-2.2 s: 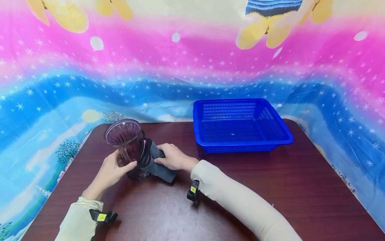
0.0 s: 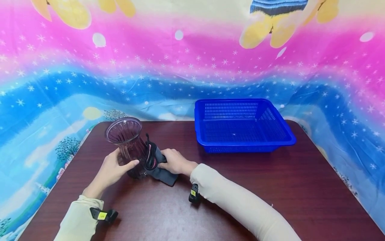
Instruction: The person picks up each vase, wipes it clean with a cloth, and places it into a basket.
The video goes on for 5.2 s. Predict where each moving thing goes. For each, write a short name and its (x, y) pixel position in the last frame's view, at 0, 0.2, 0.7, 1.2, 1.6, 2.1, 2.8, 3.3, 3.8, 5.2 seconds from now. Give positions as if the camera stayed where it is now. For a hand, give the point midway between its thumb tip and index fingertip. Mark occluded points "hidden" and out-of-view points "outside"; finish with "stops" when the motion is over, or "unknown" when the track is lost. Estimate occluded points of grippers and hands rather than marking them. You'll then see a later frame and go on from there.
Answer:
gray and pink folded cloth: (158, 165) (158, 165) (159, 165) (159, 166) (159, 166) (158, 165) (159, 165) (159, 166) (158, 166) (148, 151)
left hand: (134, 154) (134, 154) (133, 152) (132, 146) (133, 150) stops
right hand: (159, 164) (159, 165) (159, 166) (159, 165) (160, 165) (160, 165) (160, 164) (159, 164) (159, 164) (149, 148)

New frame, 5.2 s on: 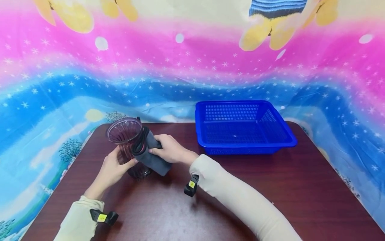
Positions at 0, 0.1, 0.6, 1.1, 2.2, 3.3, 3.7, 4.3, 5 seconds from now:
gray and pink folded cloth: (149, 152) (149, 152) (151, 154) (155, 163) (158, 166) (151, 156) (148, 152) (149, 154) (154, 163)
right hand: (150, 149) (150, 149) (151, 151) (155, 160) (159, 166) (152, 154) (148, 148) (150, 150) (157, 160)

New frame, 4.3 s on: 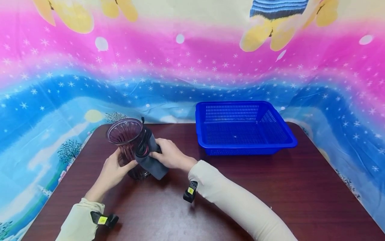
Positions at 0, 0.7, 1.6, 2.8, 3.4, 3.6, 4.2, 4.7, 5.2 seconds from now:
gray and pink folded cloth: (149, 155) (155, 164) (156, 167) (154, 162) (149, 153) (149, 152) (152, 159) (157, 166) (158, 167)
right hand: (151, 151) (157, 161) (160, 167) (155, 157) (149, 147) (148, 147) (154, 155) (158, 162) (160, 165)

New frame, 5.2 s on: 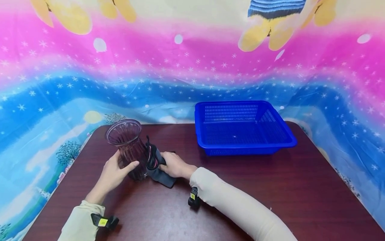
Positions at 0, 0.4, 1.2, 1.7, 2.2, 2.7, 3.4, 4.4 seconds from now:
gray and pink folded cloth: (158, 167) (157, 167) (155, 164) (150, 156) (147, 152) (147, 152) (150, 157) (157, 167)
right hand: (159, 165) (159, 166) (156, 160) (150, 152) (148, 148) (147, 148) (151, 154) (160, 166)

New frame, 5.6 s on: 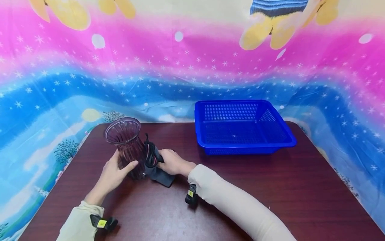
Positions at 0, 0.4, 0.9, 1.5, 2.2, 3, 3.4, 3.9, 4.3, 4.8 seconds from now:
gray and pink folded cloth: (156, 166) (154, 162) (149, 156) (148, 154) (152, 163) (157, 167) (157, 167) (157, 166) (158, 166) (161, 167)
right hand: (158, 164) (155, 159) (150, 152) (149, 150) (155, 161) (159, 166) (158, 164) (158, 163) (159, 162) (162, 162)

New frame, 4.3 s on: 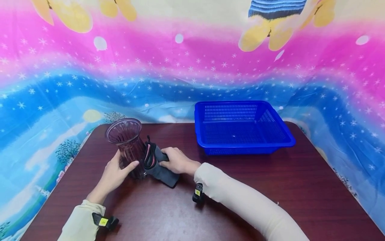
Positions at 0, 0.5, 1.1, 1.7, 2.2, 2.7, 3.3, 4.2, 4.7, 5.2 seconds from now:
gray and pink folded cloth: (159, 166) (162, 166) (165, 168) (168, 168) (172, 170) (177, 171) (182, 174) (195, 175) (203, 175) (212, 175)
right hand: (160, 162) (162, 162) (165, 163) (169, 165) (173, 166) (177, 168) (182, 171) (197, 172) (205, 172) (214, 171)

